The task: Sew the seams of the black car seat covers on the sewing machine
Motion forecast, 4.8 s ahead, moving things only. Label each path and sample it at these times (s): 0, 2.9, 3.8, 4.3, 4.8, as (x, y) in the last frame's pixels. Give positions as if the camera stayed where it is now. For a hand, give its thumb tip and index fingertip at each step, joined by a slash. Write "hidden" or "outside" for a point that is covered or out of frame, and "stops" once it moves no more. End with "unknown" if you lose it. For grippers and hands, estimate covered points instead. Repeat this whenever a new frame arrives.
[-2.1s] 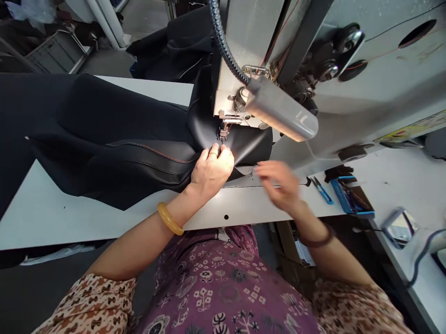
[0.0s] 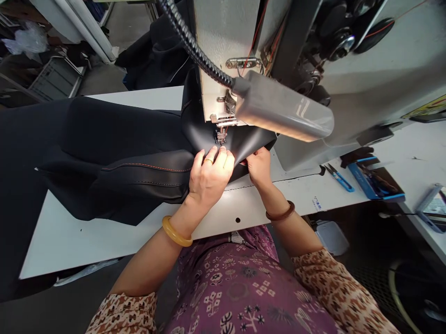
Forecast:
left hand: (225, 162)/(231, 153) (191, 202)/(203, 177) (218, 186)/(225, 159) stops

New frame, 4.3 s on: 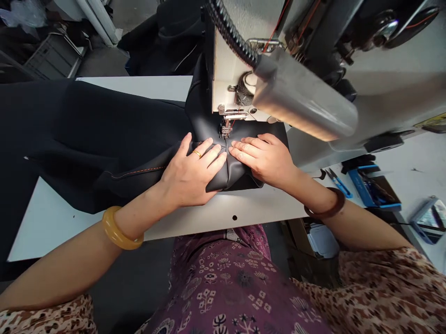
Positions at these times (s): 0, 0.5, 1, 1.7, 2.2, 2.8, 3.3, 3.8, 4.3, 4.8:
black car seat cover with orange stitching: (145, 146) (145, 143) (144, 144) (144, 143) (144, 143) (141, 143) (147, 141) (137, 151) (138, 149) (135, 147)
left hand: (220, 183)/(226, 155) (220, 179)/(228, 155) (220, 176)/(227, 154) (221, 173)/(227, 151) (223, 168)/(227, 149) (222, 170)/(227, 150) (162, 171)/(187, 162) (195, 191)/(219, 170) (204, 166)/(221, 161) (204, 162)/(207, 170)
right hand: (244, 155)/(232, 150) (244, 151)/(230, 147) (244, 149)/(229, 144) (245, 150)/(228, 147) (245, 144)/(228, 144) (243, 154)/(234, 146) (228, 187)/(232, 177) (230, 183)/(222, 173) (225, 177)/(222, 172) (250, 154)/(235, 150)

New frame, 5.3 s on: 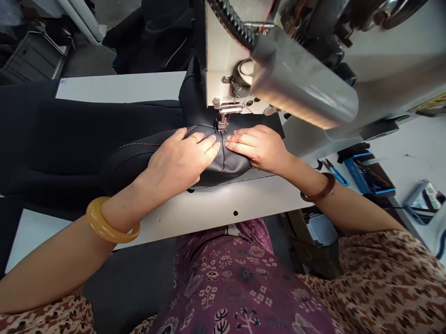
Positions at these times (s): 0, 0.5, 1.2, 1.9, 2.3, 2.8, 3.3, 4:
left hand: (195, 161)/(216, 149) (193, 155)/(217, 148) (197, 154)/(215, 152) (201, 149)/(213, 146) (214, 155)/(215, 152) (216, 158)/(218, 148) (217, 160)/(217, 151) (218, 155)/(216, 148)
right hand: (240, 146)/(226, 146) (241, 142)/(222, 144) (237, 145)/(222, 146) (240, 137)/(222, 139) (243, 141)/(226, 144) (244, 140)/(227, 142) (243, 139)/(227, 144) (241, 137)/(226, 140)

